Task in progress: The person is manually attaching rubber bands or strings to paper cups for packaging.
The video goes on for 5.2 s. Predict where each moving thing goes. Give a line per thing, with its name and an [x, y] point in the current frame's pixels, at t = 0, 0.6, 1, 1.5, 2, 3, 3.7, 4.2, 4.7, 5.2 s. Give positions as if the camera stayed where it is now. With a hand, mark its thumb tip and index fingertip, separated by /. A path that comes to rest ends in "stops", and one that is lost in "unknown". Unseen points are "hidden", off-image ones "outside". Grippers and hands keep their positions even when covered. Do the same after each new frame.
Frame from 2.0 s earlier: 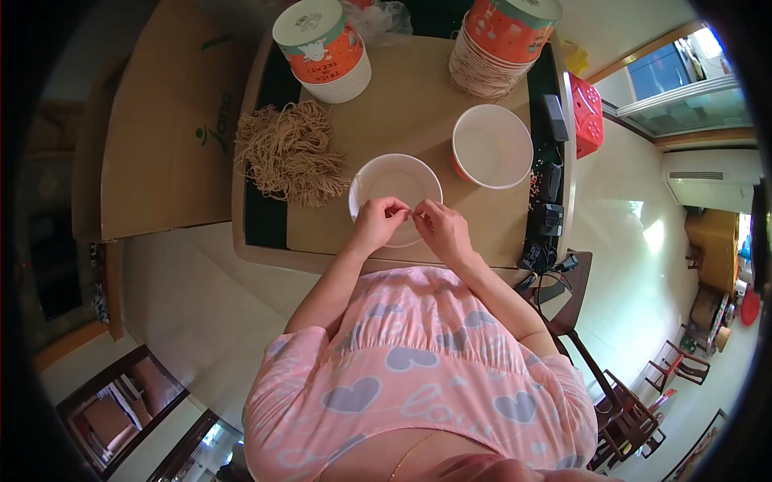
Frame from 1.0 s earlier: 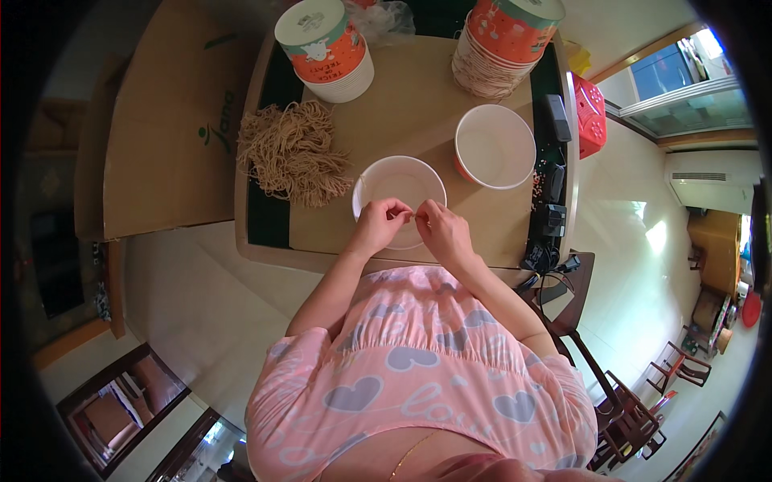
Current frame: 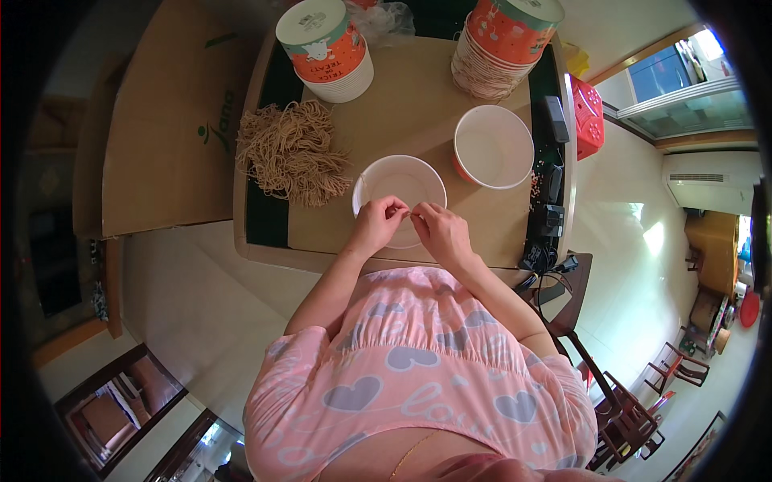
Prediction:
orange and green paper bucket: [399, 198] [401, 192] [396, 185] [394, 215] [407, 213] [474, 96] [521, 10] [515, 21] stops
orange and green paper bucket: [492, 147] [492, 147] [492, 147] [492, 147] [492, 147] [492, 147] [492, 147] [492, 147] [492, 147] [454, 173]
tan twine string: [409, 212] [409, 205] [420, 211] [432, 208] [402, 189] [487, 76] [574, 25] [574, 25] hidden hidden
left hand: [406, 211]/[405, 212] [404, 203]/[401, 203] [413, 211]/[409, 210] [423, 212]/[423, 214] [363, 191]/[361, 190] [417, 80]/[429, 25] [495, 32]/outside [407, 200]/[408, 182] [363, 201]/[362, 189] [319, 182]/[314, 181]
right hand: [416, 217]/[422, 217] [417, 213]/[420, 206] [430, 215]/[429, 210] [442, 211]/[440, 203] [442, 193]/[442, 186] [538, 86]/[525, 56] [580, 55]/[582, 39] [702, 404]/[695, 427] [526, 231]/[518, 202] [442, 216]/[433, 204]

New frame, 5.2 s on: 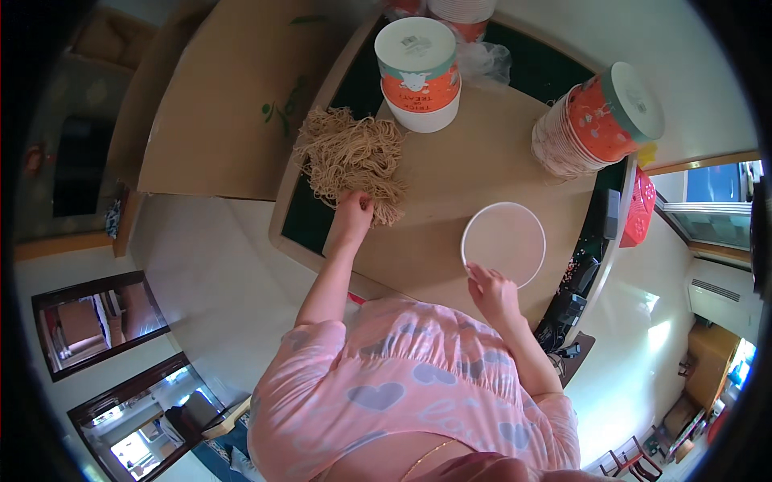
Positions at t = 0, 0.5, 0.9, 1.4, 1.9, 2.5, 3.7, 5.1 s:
orange and green paper bucket: [503, 246] [494, 248] [494, 248] [494, 248] [494, 247] [488, 254] [484, 236] [487, 241]
tan twine string: [367, 200] [399, 239] [416, 291] [509, 275] [503, 303] [480, 263] [475, 296] [473, 299]
left hand: [369, 202]/[364, 199] [408, 262]/[407, 262] [406, 305]/[404, 305] [377, 295]/[374, 294] [468, 284]/[477, 276] [467, 258]/[468, 249] [478, 252]/[483, 244] [484, 257]/[490, 252]
right hand: [478, 280]/[473, 267] [459, 291]/[449, 285] [433, 283]/[425, 294] [512, 280]/[512, 267] [509, 313]/[513, 292] [488, 265]/[489, 256] [495, 259]/[502, 256] [498, 264]/[502, 261]

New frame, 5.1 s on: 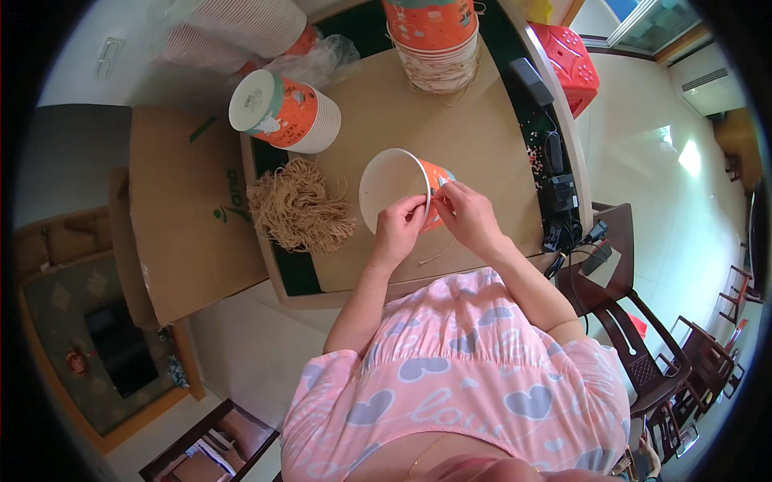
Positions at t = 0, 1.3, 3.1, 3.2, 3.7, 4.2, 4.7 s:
orange and green paper bucket: [408, 193] [397, 206] [393, 204] [393, 204] [379, 216] stops
tan twine string: [440, 248] [420, 256] [425, 249] [425, 249] [421, 251] stops
left hand: [423, 207]/[427, 199] [429, 201]/[428, 201] [437, 207]/[440, 209] [434, 205]/[438, 207] [419, 198]/[424, 203] stops
right hand: [440, 204]/[443, 199] [436, 202]/[437, 198] [436, 199]/[442, 199] [436, 199]/[442, 199] [435, 208]/[425, 198] stops

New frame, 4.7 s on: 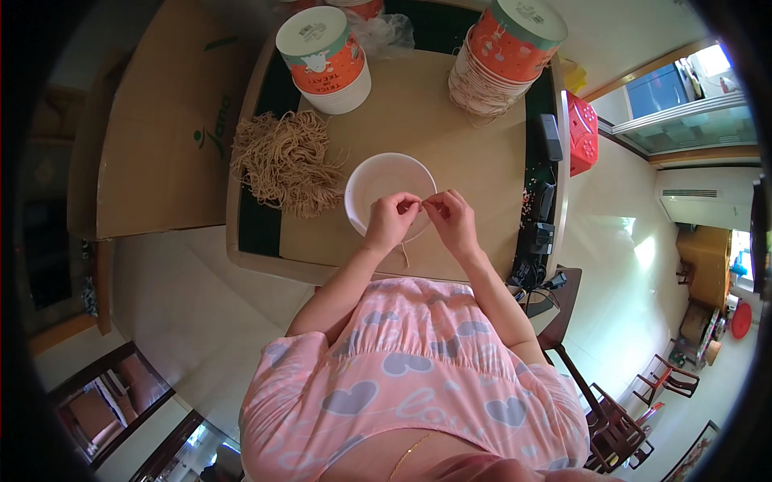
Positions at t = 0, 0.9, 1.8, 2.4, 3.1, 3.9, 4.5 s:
tan twine string: [403, 247] [406, 212] stops
left hand: [417, 203]/[419, 202] [405, 208]/[406, 210] [405, 210]/[407, 210] [404, 209]/[405, 212] [402, 211]/[403, 211] stops
right hand: [428, 207]/[431, 202] [420, 212]/[420, 205] stops

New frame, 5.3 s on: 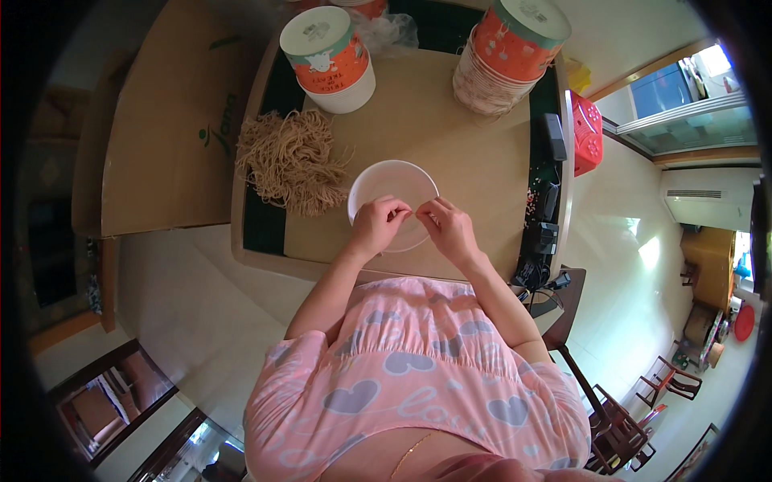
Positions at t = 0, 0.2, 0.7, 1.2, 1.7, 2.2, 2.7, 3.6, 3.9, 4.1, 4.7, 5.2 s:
orange and green paper bucket: [393, 205] [394, 204] [395, 204] [391, 205] [402, 219] [409, 225] [415, 226] [419, 184] [420, 184] [420, 184] [420, 184] [409, 189]
tan twine string: [413, 212] [412, 210] [420, 220] [433, 229] [358, 222] [366, 223] [370, 220] [395, 221] [390, 230] [394, 247] [389, 216] [387, 220]
left hand: [407, 212]/[407, 208] [403, 214]/[402, 211] [412, 219]/[411, 218] [445, 263]/[443, 264] [360, 186]/[357, 186] [366, 217]/[361, 221] [372, 226]/[363, 228] [380, 204]/[392, 204] [376, 204]/[392, 212] [367, 218]/[381, 226] [393, 226]/[410, 233] [395, 231]/[411, 236]
right hand: [422, 215]/[423, 213] [428, 211]/[430, 208] [427, 225]/[429, 220] [435, 229]/[430, 223] [447, 195]/[440, 197] [457, 255]/[453, 233] [485, 217]/[499, 198] [475, 221]/[473, 206] [417, 259]/[415, 259] [446, 240]/[440, 235] [415, 279]/[406, 262] [472, 225]/[468, 209]

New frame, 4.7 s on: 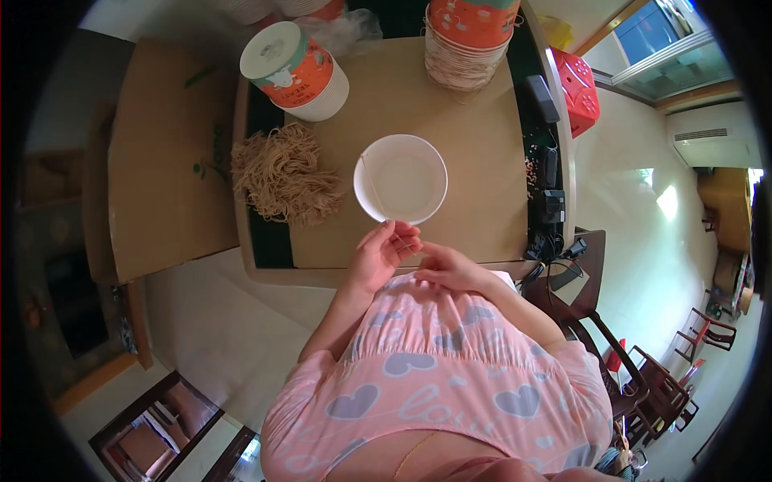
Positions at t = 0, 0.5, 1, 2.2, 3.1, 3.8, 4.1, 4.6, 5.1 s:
orange and green paper bucket: [401, 181] [397, 183] [396, 189] [396, 189] [400, 190] [400, 190] [403, 196] [411, 193] [401, 201]
tan twine string: [382, 214] [382, 218] [377, 223] [383, 228] [379, 225] [378, 224] [427, 196] [431, 202] [439, 208]
left hand: [386, 223]/[404, 227] [392, 228]/[409, 230] [401, 236]/[405, 235] [426, 222]/[424, 238] [431, 213]/[432, 206] [429, 204]/[427, 203] [426, 201]/[425, 200] [443, 208]/[440, 206] [440, 214]/[437, 214]
right hand: [420, 272]/[408, 256] [469, 208]/[463, 192] [449, 238]/[444, 189] [434, 232]/[435, 228] [449, 209]/[449, 210] [442, 226]/[442, 219] [439, 195]/[439, 189] [436, 204]/[436, 201] [445, 201]/[436, 183]

